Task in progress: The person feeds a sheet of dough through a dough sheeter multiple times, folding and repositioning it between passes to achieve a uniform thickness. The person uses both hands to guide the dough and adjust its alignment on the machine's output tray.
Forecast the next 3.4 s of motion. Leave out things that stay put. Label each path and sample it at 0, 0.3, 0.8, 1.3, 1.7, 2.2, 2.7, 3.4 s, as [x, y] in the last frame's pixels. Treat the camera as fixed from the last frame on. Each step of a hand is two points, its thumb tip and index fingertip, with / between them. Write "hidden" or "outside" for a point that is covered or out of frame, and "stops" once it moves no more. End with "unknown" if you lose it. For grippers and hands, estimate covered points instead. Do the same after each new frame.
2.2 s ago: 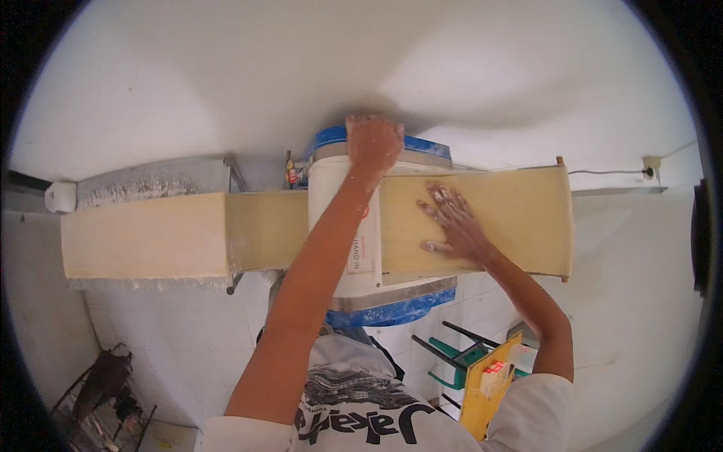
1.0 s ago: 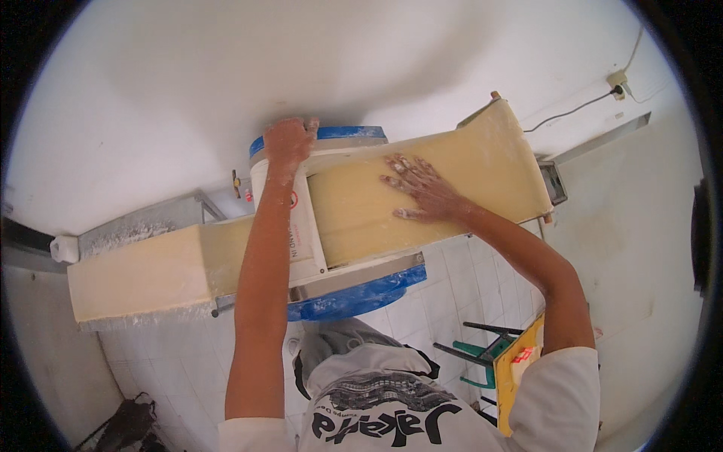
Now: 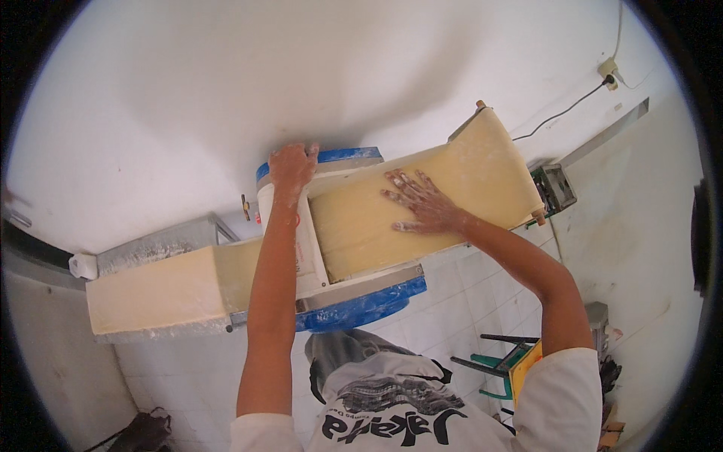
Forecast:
long pale yellow dough sheet: [356, 229] [357, 227] [351, 218] [365, 213] [370, 209] [382, 205] [374, 205] [364, 215]
left hand: [316, 146]/[301, 155] [338, 155]/[329, 149] [412, 208]/[386, 185] [433, 216]/[416, 184] [439, 220]/[427, 184] [447, 218]/[440, 182] [443, 215]/[433, 180] [452, 213]/[434, 177]
right hand: [395, 226]/[385, 190] [392, 225]/[381, 191] [404, 203]/[396, 180] [462, 176]/[451, 177] [492, 167]/[480, 155] [456, 262]/[432, 250] [477, 204]/[465, 201] [483, 176]/[480, 165]

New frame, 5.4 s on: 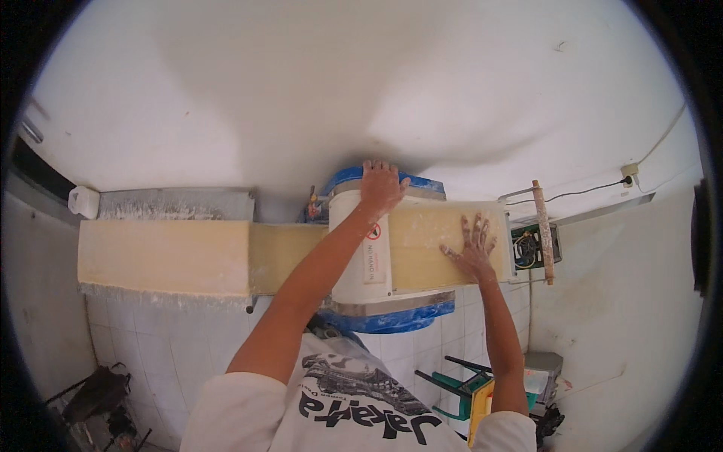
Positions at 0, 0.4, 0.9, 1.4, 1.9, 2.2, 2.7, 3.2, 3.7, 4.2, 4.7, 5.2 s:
long pale yellow dough sheet: [416, 246] [359, 252] [289, 258] [291, 256] [294, 254] [282, 256] [268, 255] [258, 255] [247, 256] [239, 258] [227, 257] [224, 255]
left hand: [409, 181]/[389, 173] [416, 169]/[405, 167] [432, 175]/[424, 165] [429, 178]/[423, 169] [406, 168]/[390, 165] [401, 171]/[385, 165] [415, 289]/[407, 285] [416, 285]/[401, 283] [398, 172]/[377, 163] stops

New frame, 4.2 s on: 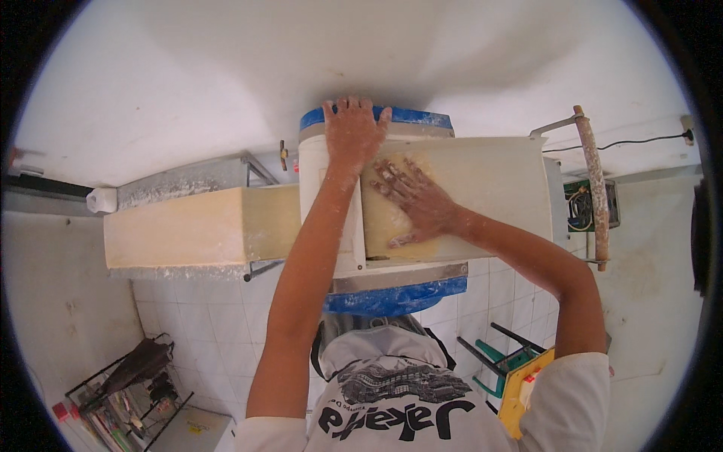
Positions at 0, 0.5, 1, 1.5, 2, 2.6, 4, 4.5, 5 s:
long pale yellow dough sheet: [251, 226] [239, 226] [236, 225] [229, 225] [201, 232] stops
left hand: [387, 111]/[363, 104] [388, 111]/[364, 104] [391, 112]/[365, 104] [391, 114]/[364, 104] [385, 100]/[363, 108] [388, 100]/[364, 108] [340, 150]/[340, 147] [289, 156]/[295, 152] [283, 155]/[290, 134]
right hand: [392, 245]/[376, 182] [387, 245]/[376, 180] [382, 239]/[377, 179] [379, 236]/[374, 174] [435, 227]/[444, 187] [475, 235]/[484, 244] [480, 241]/[488, 239] [451, 232]/[464, 240] [441, 218]/[451, 221]

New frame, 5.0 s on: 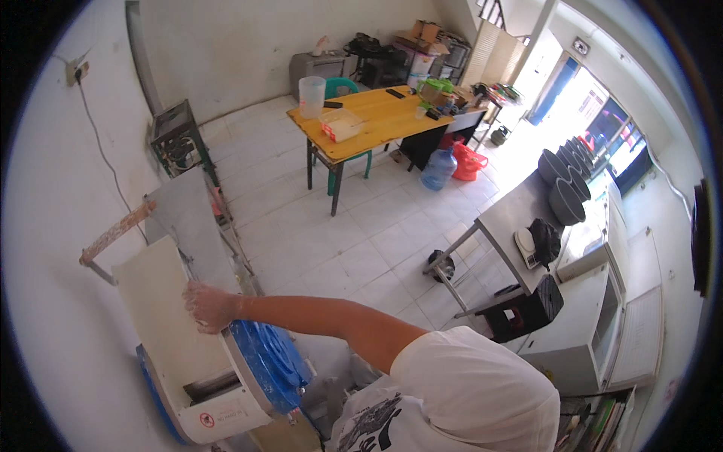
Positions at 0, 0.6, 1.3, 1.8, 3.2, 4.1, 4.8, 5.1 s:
left hand: [230, 448]/[213, 447] outside/[205, 451] [228, 450]/[216, 447] [220, 444]/[221, 446] [224, 451]/[235, 444] [230, 443]/[228, 441] [300, 417]/[295, 424] [296, 416]/[292, 432]
right hand: [201, 328]/[201, 317] [202, 327]/[204, 319] [208, 319]/[209, 310] [206, 307]/[205, 301] [204, 304]/[205, 299] [203, 306]/[202, 299] [206, 328]/[206, 322] [209, 331]/[209, 326]

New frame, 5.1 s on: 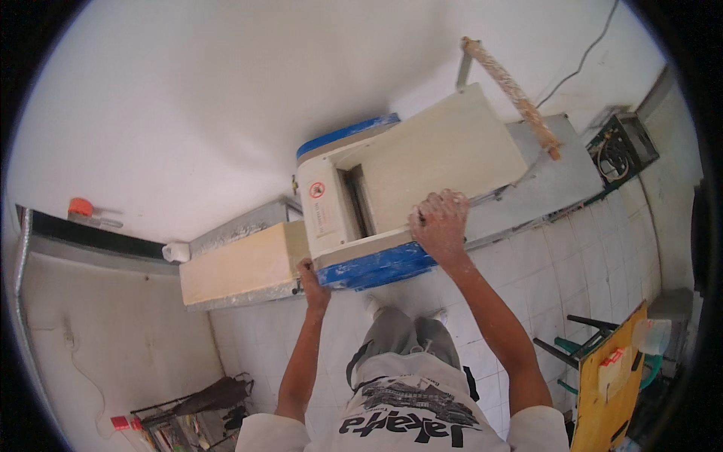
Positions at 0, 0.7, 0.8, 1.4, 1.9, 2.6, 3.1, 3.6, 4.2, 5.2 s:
brass T-shaped adjustment handle: [304, 271] [308, 264] [296, 266] [314, 260] [329, 234] [338, 234] [335, 241] [344, 263] [323, 263] [323, 260]
left hand: [325, 268]/[309, 259] [324, 261]/[314, 258] [315, 261]/[305, 259] [323, 258]/[317, 253] [328, 232]/[327, 226] [337, 229]/[337, 228] [337, 231]/[337, 229] [302, 220]/[302, 217] [324, 258]/[328, 259] [302, 259]/[312, 256]
right hand: [416, 211]/[423, 209] [419, 207]/[427, 205] [410, 207]/[418, 204] [419, 208]/[427, 207] [335, 282]/[336, 269] [337, 265]/[344, 254] [339, 289]/[346, 281] [336, 291]/[342, 285] [423, 288]/[467, 246] [424, 268]/[455, 230]

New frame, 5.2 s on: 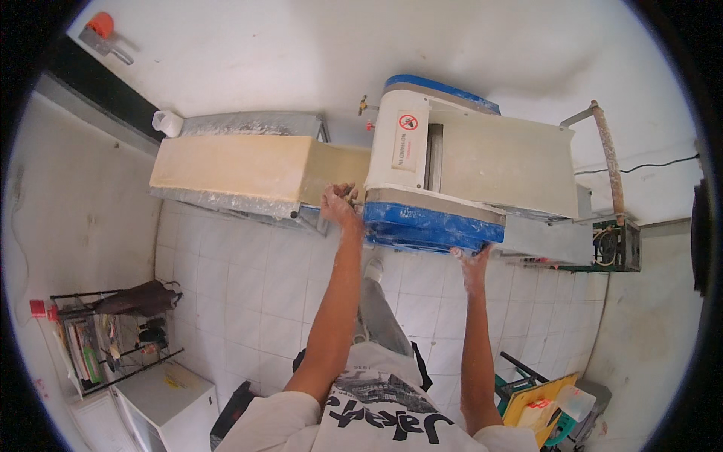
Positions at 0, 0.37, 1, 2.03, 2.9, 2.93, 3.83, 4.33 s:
brass T-shaped adjustment handle: [342, 197] [342, 197] [308, 201] hidden hidden hidden hidden hidden
left hand: [326, 184]/[337, 186] [327, 181]/[337, 186] [324, 186]/[323, 192] [282, 201]/[280, 198] [298, 200]/[288, 196] [296, 202]/[285, 198] [308, 183]/[295, 175] [288, 210]/[285, 194]
right hand: [448, 250]/[483, 230] [445, 255]/[484, 233] [432, 255]/[470, 227] [493, 206]/[501, 200] [504, 193]/[513, 189] [515, 192]/[526, 191] [508, 213]/[521, 209] [448, 215]/[459, 207]

